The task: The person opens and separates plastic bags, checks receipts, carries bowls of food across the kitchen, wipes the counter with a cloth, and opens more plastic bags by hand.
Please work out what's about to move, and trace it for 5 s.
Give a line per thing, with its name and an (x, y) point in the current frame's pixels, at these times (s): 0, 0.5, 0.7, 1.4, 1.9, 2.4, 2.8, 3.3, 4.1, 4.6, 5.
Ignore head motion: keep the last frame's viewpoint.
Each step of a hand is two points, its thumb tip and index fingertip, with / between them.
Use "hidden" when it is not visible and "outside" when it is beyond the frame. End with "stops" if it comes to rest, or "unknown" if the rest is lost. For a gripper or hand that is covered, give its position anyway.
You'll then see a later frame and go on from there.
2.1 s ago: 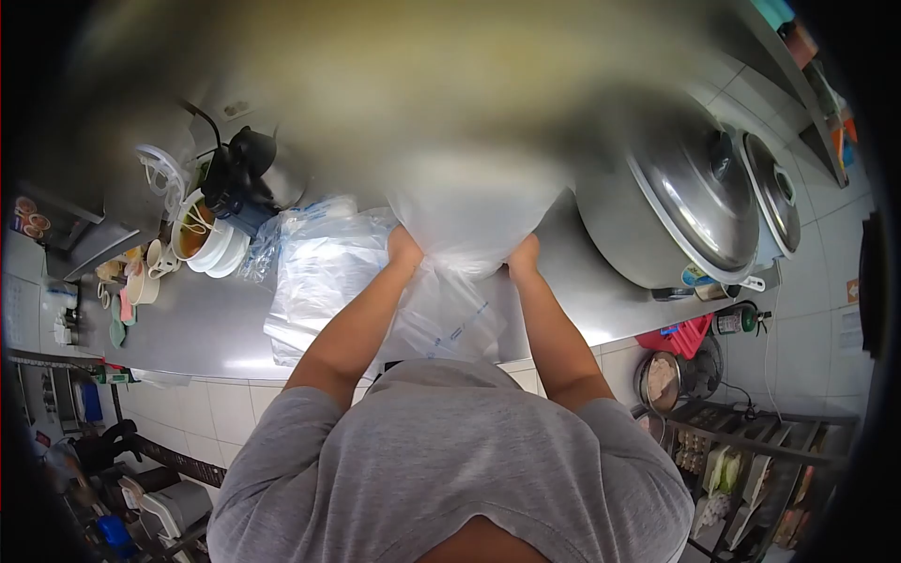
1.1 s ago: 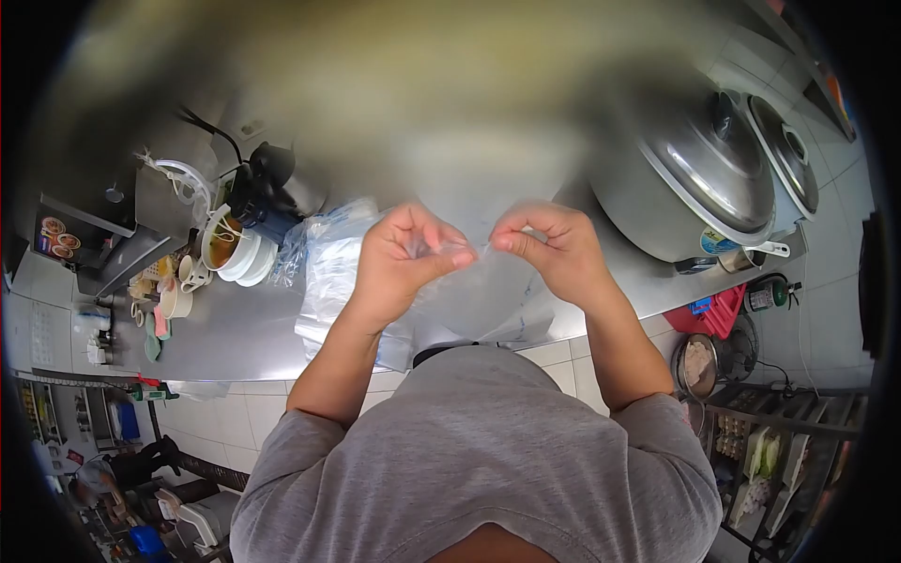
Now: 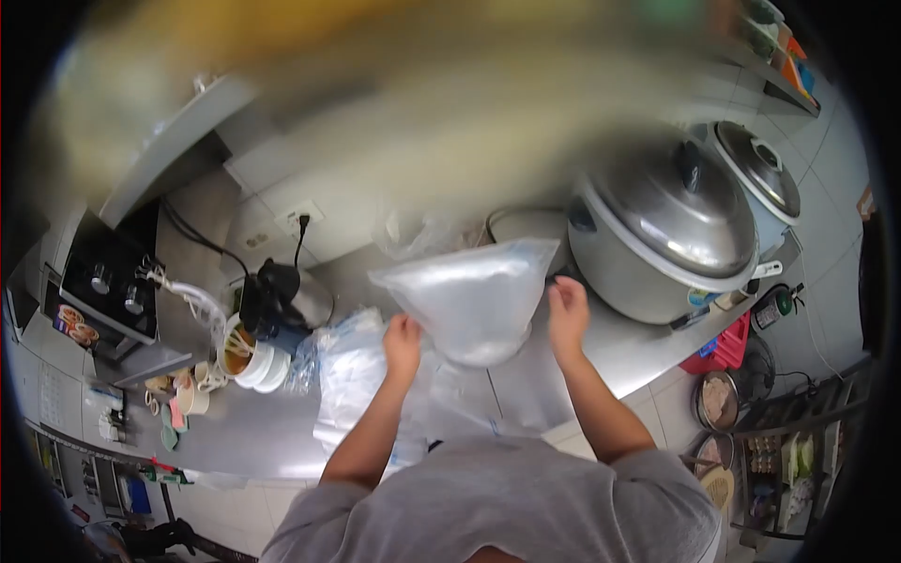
clear plastic bag: (450, 394) (472, 375) (477, 386) (485, 339) (472, 307) (472, 307) (472, 307) (472, 307) (472, 307) hidden hidden
clear plastic bag: hidden hidden hidden hidden (399, 377) (384, 404) (349, 420) (377, 424) (460, 437) (488, 382) (450, 333)
left hand: (415, 320)/(413, 321) (467, 385)/(464, 357) (456, 384)/(455, 376) (424, 305)/(427, 292) (359, 343)/(347, 336) (364, 374)/(359, 371) (332, 393)/(319, 359) (364, 360)/(355, 322) (489, 387)/(475, 390) (402, 280)/(407, 288) (424, 318)/(420, 318)
right hand: (546, 292)/(555, 283) (478, 391)/(487, 381) (485, 372)/(491, 366) (539, 264)/(527, 263) (536, 344)/(536, 344) (371, 354)/(365, 320) (386, 369)/(394, 358) (463, 355)/(456, 335) (537, 374)/(536, 375) (586, 253)/(573, 258) (541, 307)/(542, 306)

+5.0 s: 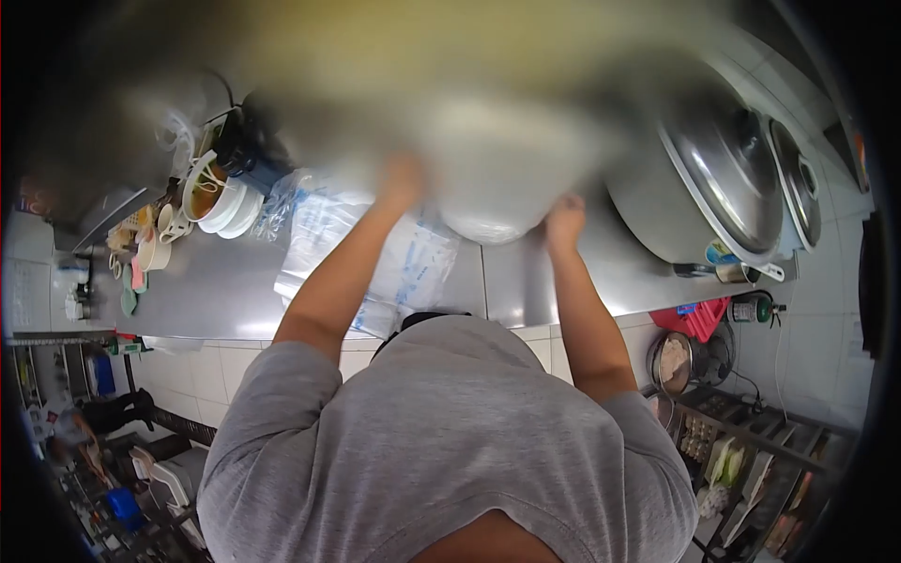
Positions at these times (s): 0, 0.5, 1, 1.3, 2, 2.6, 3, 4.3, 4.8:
clear plastic bag: (415, 253) (401, 265) (371, 282) (424, 325) (503, 222) (498, 159) (498, 159) hidden hidden
clear plastic bag: hidden hidden hidden hidden hidden (419, 283) (416, 265) (524, 189) (517, 146)
left hand: (426, 170)/(420, 171) (387, 233)/(389, 220) (374, 239)/(371, 225) (407, 202)/(413, 216) (438, 114)/(445, 113) (411, 249)/(413, 239) (372, 238)/(360, 214) (419, 76)/(425, 79) (423, 175)/(416, 176)
right hand: (559, 193)/(559, 193) (406, 231)/(410, 214) (432, 232)/(430, 229) (503, 225)/(494, 224) (582, 142)/(571, 146) (439, 245)/(447, 232) (447, 236)/(451, 226) (653, 128)/(632, 119) (560, 195)/(569, 189)

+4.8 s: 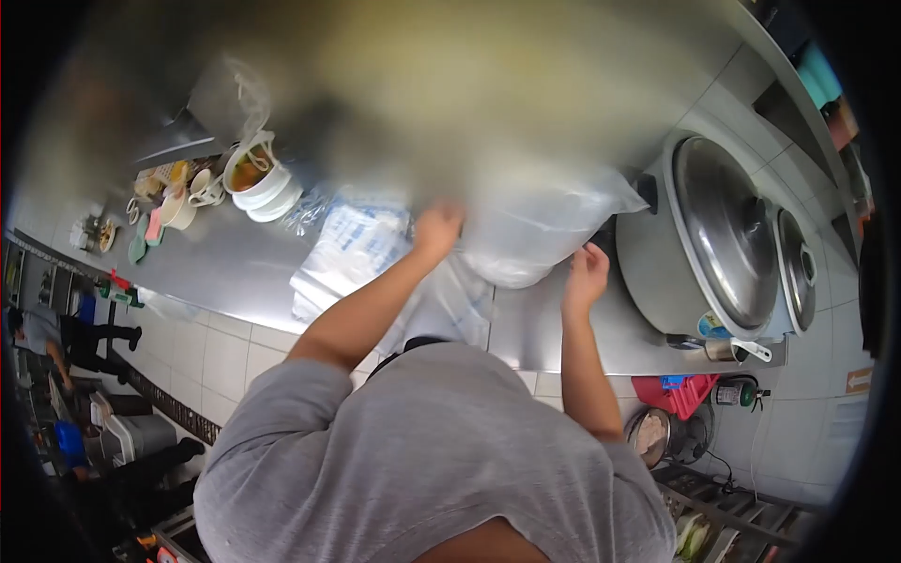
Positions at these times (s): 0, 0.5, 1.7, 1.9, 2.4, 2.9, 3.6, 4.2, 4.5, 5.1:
stack of flat plastic bags with blue print: (352, 256) (352, 256) (352, 256) (352, 256) (352, 256) (352, 256) (342, 276) (267, 259) stops
clear plastic bag: (448, 298) (557, 298) (637, 322) (630, 317) (593, 343) (524, 219) stops
left hand: (460, 210)/(453, 209) (519, 270)/(526, 246) (573, 298)/(575, 265) (571, 290)/(592, 245) (550, 278)/(540, 289) (477, 195)/(475, 197) (267, 332)/(272, 324) (128, 392)/(132, 386) (86, 339)/(89, 335) (103, 257)/(108, 260)
right hand: (576, 253)/(585, 249) (546, 261)/(547, 260) (605, 267)/(607, 255) (584, 290)/(586, 280) (610, 299)/(600, 303) (556, 233)/(549, 228) (369, 295)/(368, 299) (128, 321)/(133, 320) (108, 251)/(112, 246) (121, 267)/(121, 256)

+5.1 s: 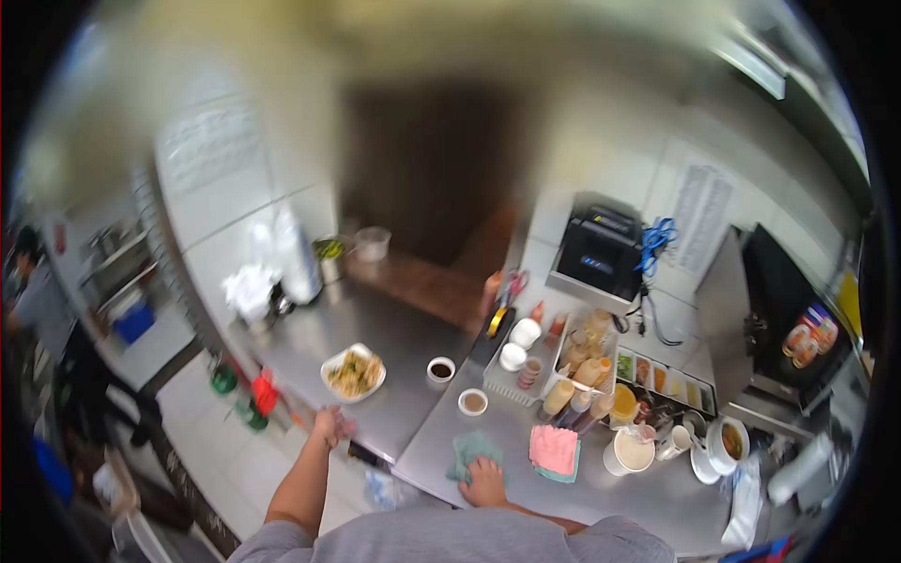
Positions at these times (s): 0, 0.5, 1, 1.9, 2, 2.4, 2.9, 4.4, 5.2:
white bowl of fried food: (353, 373) (359, 377) (432, 431) (489, 493) (487, 494) (470, 485) (378, 413) (380, 321) (380, 321)
green cloth: (474, 455) (448, 471) (430, 473) (507, 454) (507, 455) (549, 430) (493, 486) (463, 456) (469, 455)
paper receipt: hidden hidden hidden hidden hidden hidden hidden (269, 149) (244, 281)
left hand: (336, 406)/(327, 406) (351, 395)/(359, 387) (413, 453)/(421, 455) (447, 502)/(459, 489) (445, 503)/(458, 490) (427, 496)/(438, 481) (355, 432)/(354, 423) (267, 160)/(270, 146) (251, 295)/(242, 283)
right hand: (463, 483)/(469, 466) (443, 467)/(446, 461) (450, 433)/(426, 429) (489, 454)/(493, 439) (487, 460)/(490, 436) (550, 423)/(531, 396) (475, 495)/(485, 480) (455, 467)/(468, 451) (467, 474)/(480, 459)

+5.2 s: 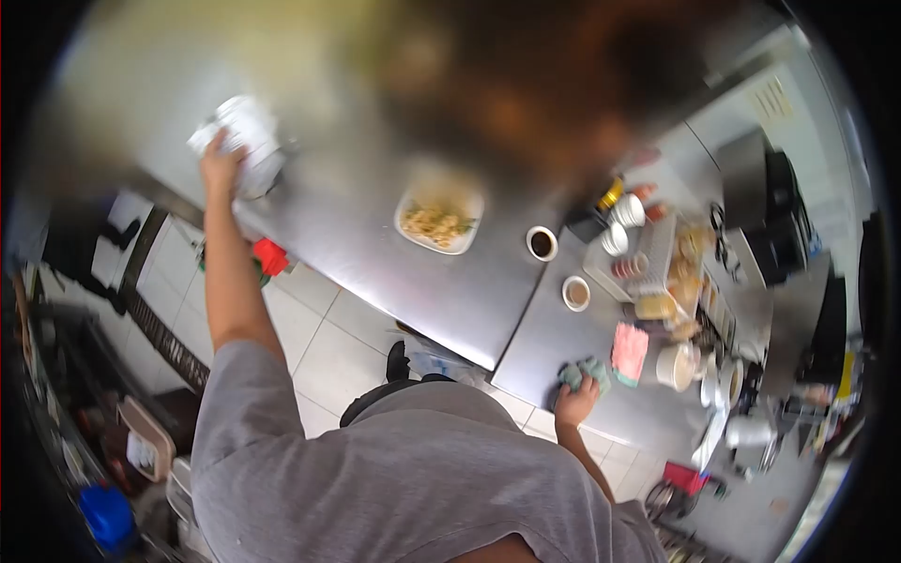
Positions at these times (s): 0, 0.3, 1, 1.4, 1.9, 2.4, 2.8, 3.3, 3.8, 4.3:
green cloth: (584, 377) (587, 374) (589, 377) (448, 277) (444, 259) (590, 490) (627, 403) (631, 405) stops
left hand: (241, 148)/(222, 131) (338, 152)/(317, 135) (512, 266)/(508, 254) (463, 288)/(457, 263) (460, 305)/(468, 281) (633, 500)/(624, 496) (659, 458)/(672, 440) (705, 455)/(702, 448) (729, 453)/(726, 456) (758, 458)/(758, 453)
right hand: (568, 386)/(583, 371) (583, 370)/(599, 362) (579, 382)/(594, 377) (532, 364)/(548, 333) (562, 412)/(555, 402) (612, 520)/(612, 516) (642, 512)/(643, 510) (678, 508)/(677, 506) (724, 476)/(735, 472) (758, 466)/(758, 463)

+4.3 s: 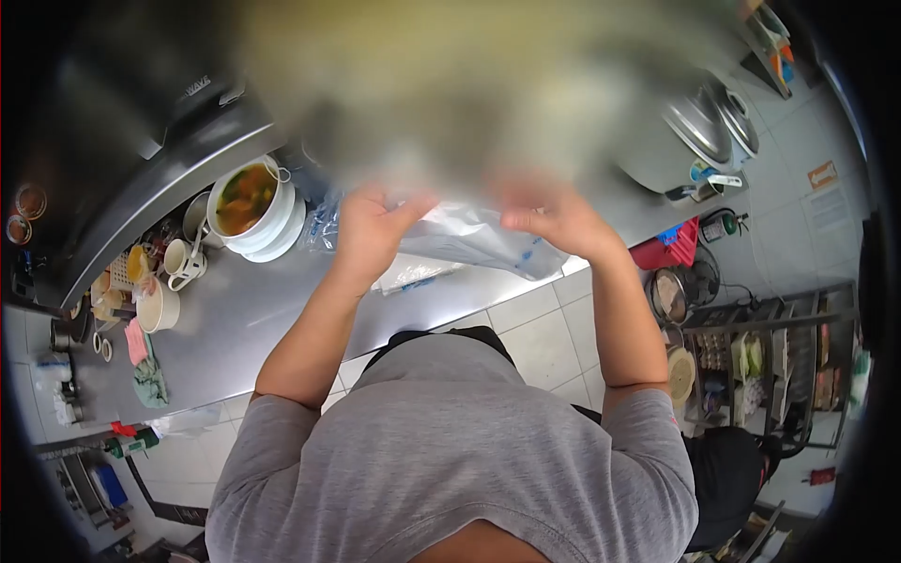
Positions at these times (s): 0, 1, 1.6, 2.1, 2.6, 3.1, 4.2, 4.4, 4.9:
clear plastic bag: (472, 236) (620, 162) (654, 149) (535, 145) (617, 99) (617, 99) hidden hidden hidden
clear plastic bag: hidden hidden hidden (542, 234) (631, 168) (703, 146) (620, 110) (674, 94) (674, 94)
clear plastic bag: hidden hidden hidden hidden hidden hidden (530, 229) (519, 227) (606, 186)
left hand: (436, 199)/(430, 186) (574, 117)/(573, 138) (573, 95)/(575, 117) (491, 155)/(488, 160) (629, 138)/(626, 129) (652, 143)/(644, 137) (483, 145)/(478, 144) (496, 150)/(489, 157) (621, 153)/(617, 121)
right hand: (501, 208)/(501, 197) (678, 132)/(666, 124) (684, 142)/(674, 134) (564, 154)/(557, 154) (616, 165)/(618, 151) (657, 140)/(662, 135) (568, 146)/(562, 148) (589, 143)/(590, 142) (630, 150)/(629, 145)

